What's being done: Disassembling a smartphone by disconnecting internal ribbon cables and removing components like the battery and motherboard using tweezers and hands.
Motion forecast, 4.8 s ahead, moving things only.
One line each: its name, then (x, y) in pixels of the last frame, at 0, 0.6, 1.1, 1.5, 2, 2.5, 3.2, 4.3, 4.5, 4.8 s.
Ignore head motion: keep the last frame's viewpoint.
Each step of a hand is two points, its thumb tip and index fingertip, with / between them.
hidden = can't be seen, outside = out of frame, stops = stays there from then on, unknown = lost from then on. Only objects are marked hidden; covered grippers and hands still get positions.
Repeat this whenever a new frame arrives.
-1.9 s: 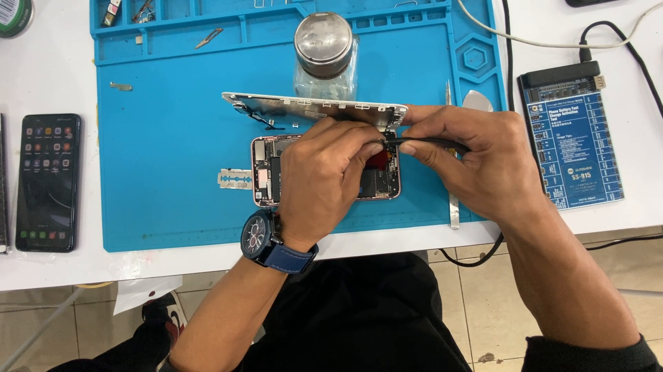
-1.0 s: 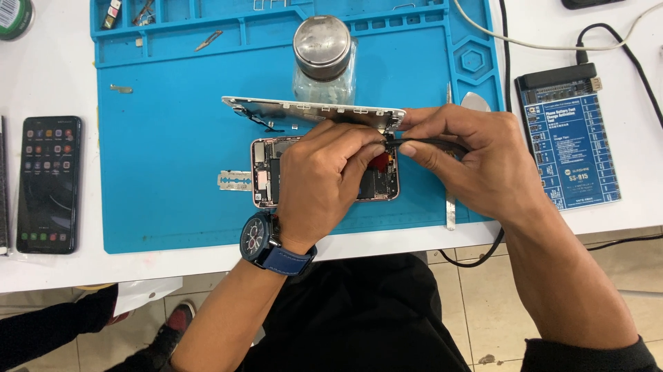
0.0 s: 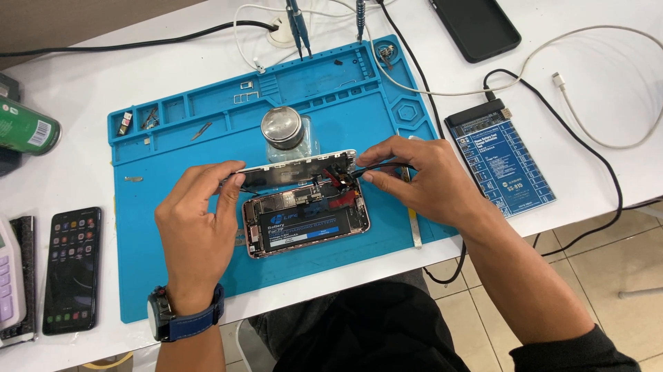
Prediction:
white phone screen assembly: (294, 170) (271, 172) (269, 170) (273, 168) (278, 170) (278, 172) (284, 175) stops
black charging cable: (388, 165) (376, 164) (428, 193) (428, 193) (428, 193) (428, 193) (428, 193) (373, 184) (369, 186) (361, 186)
left hand: (240, 177)/(241, 164) (243, 191)/(226, 161) (250, 192)/(227, 153) (245, 197)/(221, 152) (252, 206)/(224, 155) (252, 207)/(227, 157) (251, 206)/(224, 160) (339, 205)/(330, 177) (347, 209)/(340, 182) (355, 206)/(356, 203)
right hand: (367, 176)/(359, 159) (374, 182)/(368, 150) (483, 171)/(485, 141) (494, 166)/(484, 152) (494, 164)/(483, 156) (492, 165)/(482, 156) (492, 162)/(485, 154) (365, 187)/(368, 185) (366, 193)/(368, 189) (367, 198)/(367, 189)

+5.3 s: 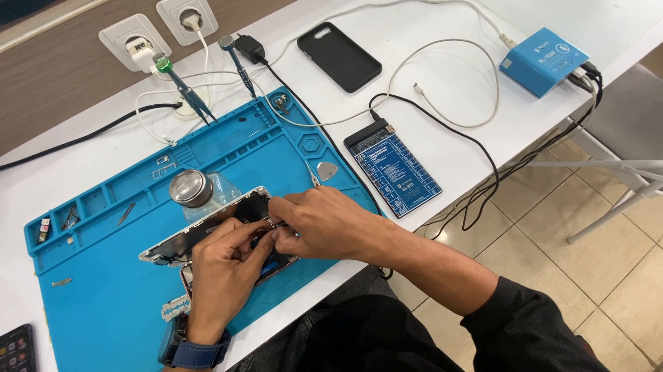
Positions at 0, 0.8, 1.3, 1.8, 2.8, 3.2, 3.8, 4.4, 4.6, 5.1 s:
black charging cable: (284, 224) (287, 223) (298, 218) (303, 217) (333, 193) hidden hidden hidden hidden hidden
charging port flex cable: (265, 229) (268, 232) (273, 232) (277, 235) (280, 234) (268, 229) stops
metal tweezers with yellow band: (313, 176) (313, 176) (313, 176) (313, 176) (313, 176) (313, 176) (313, 176) (313, 176) (337, 207) (315, 244)
left hand: (273, 234)/(276, 223) (268, 231)/(275, 227) (264, 233)/(271, 228) (263, 233)/(271, 227) (263, 235)/(267, 220) (264, 243)/(246, 203) (184, 328)/(160, 314) (202, 324)/(176, 305) (202, 325)/(176, 305) (223, 318)/(208, 304)
right hand: (282, 229)/(280, 220) (280, 228)/(275, 222) (275, 227)/(279, 226) (277, 227)/(278, 226) (297, 224)/(286, 204) (373, 359)/(352, 325) (253, 261)/(237, 257) (307, 208)/(327, 201) (319, 214)/(330, 194) (306, 269)/(301, 250)

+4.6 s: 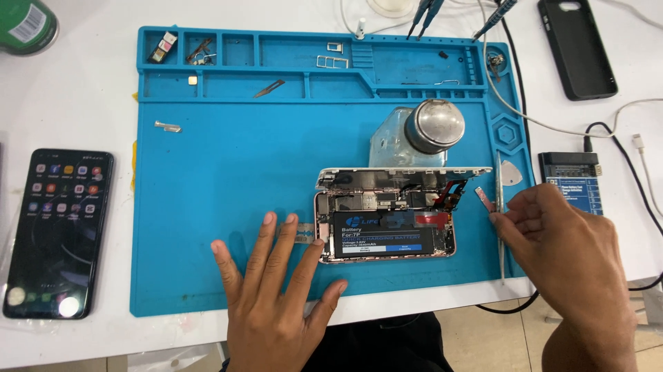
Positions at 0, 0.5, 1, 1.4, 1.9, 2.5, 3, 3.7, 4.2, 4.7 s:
charging port flex cable: (440, 212) (440, 212) (440, 212) (440, 212) (440, 212) (440, 212) (440, 212) (459, 255) (192, 224) (182, 175)
metal tweezers with yellow band: (500, 219) (557, 284) (485, 270) (477, 258) (478, 243) (480, 239) (490, 247) (535, 250) (529, 270) (524, 258)
left hand: (346, 280)/(322, 240) (391, 294)/(373, 266) (412, 273)/(389, 251) (413, 261)/(393, 241) (413, 257)/(390, 234) (405, 253)/(388, 250) (406, 255)/(385, 248) (431, 272)/(428, 272) (167, 274)/(154, 262) (149, 233)/(141, 221)
right hand: (494, 221)/(517, 207) (574, 322)/(540, 282) (445, 248)/(443, 231) (435, 232)/(427, 221) (441, 217)/(425, 219) (454, 213)/(425, 221) (471, 221)/(441, 224) (495, 264)/(512, 237) (501, 255)/(497, 239) (494, 249)/(497, 236)

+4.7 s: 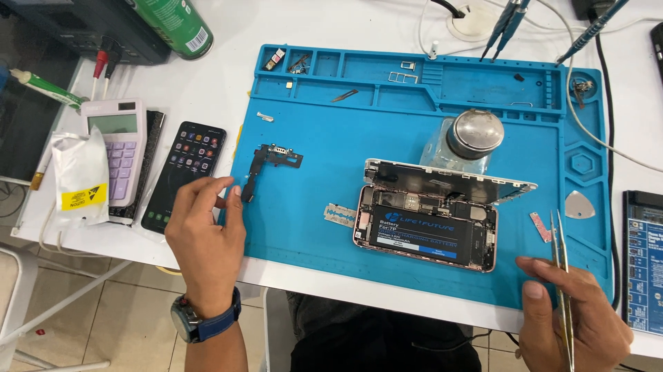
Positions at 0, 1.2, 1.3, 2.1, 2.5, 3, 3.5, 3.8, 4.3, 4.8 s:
metal tweezers with yellow band: (565, 295) (521, 316) (514, 316) (491, 279) (485, 275) (471, 279) (485, 280) (482, 274) (474, 280) (481, 281)
left hand: (234, 190)/(231, 180) (324, 240)/(303, 210) (374, 274)/(357, 239) (463, 283)/(440, 245) (472, 275)/(442, 243) (463, 266)/(442, 242) (466, 278)/(440, 244) (467, 276)/(442, 243) (458, 268)/(441, 241) (471, 279)/(440, 240)
right hand: (530, 277)/(538, 266) (502, 300)/(517, 262) (489, 286)/(490, 259) (467, 256)/(465, 241) (461, 255)/(459, 237) (456, 257)/(453, 243) (466, 259)/(464, 242) (462, 254)/(459, 239) (455, 261)/(453, 244) (462, 265)/(461, 243)

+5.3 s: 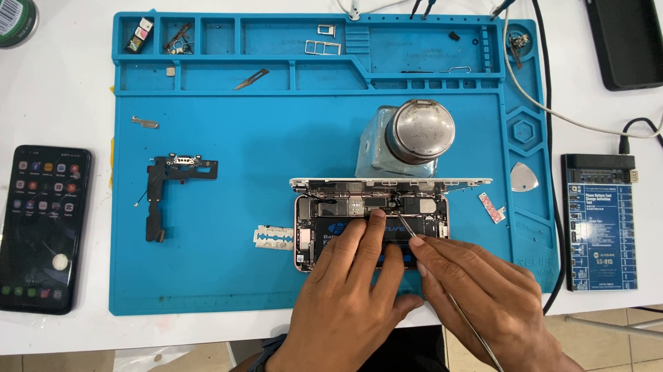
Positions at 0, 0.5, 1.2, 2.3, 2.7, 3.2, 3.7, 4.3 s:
black phone battery: (368, 242) (368, 242) (368, 242) (372, 242) (375, 239) (384, 241) (393, 258) (178, 249)
metal tweezers with yellow band: (450, 295) (450, 294) (491, 260) (515, 288) (524, 282) (524, 281) (529, 283) (524, 279)
left hand: (430, 291)/(392, 249) (419, 299)/(386, 258) (383, 274)/(370, 260) (372, 261)/(377, 244) (403, 272)/(386, 211) (389, 228)/(386, 221) (389, 272)/(390, 263) (157, 212)/(165, 234)
right hand: (420, 270)/(412, 244) (420, 273)/(410, 250) (444, 239)/(426, 221) (474, 265)/(465, 244) (479, 247)/(465, 232) (479, 251)/(461, 234) (488, 249)/(472, 238) (479, 238)/(474, 223)

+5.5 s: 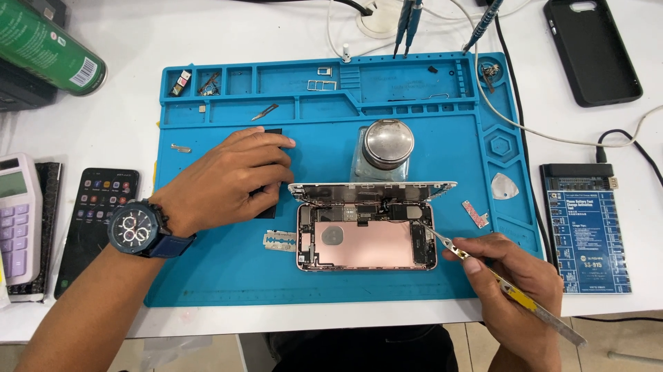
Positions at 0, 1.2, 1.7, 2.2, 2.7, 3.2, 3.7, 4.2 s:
white phone screen assembly: (371, 192) (373, 197) (380, 204) (460, 239) outside (619, 36) (603, 48) (610, 54)
metal tweezers with yellow band: (510, 288) (465, 223) (476, 234) (599, 298) outside outside (658, 85) (621, 281)
left hand: (282, 183)/(290, 182) (302, 207)/(308, 179) (301, 207)/(313, 187) (306, 322)/(293, 278) (347, 283)/(337, 261) (347, 291)/(341, 264) (355, 300)/(339, 262) (342, 297)/(324, 235)
right hand: (465, 258)/(456, 242) (429, 202)/(436, 188) (435, 212)/(438, 201) (543, 262)/(551, 246) outside (649, 66)/outside (625, 74)/outside (558, 255)/(635, 241)

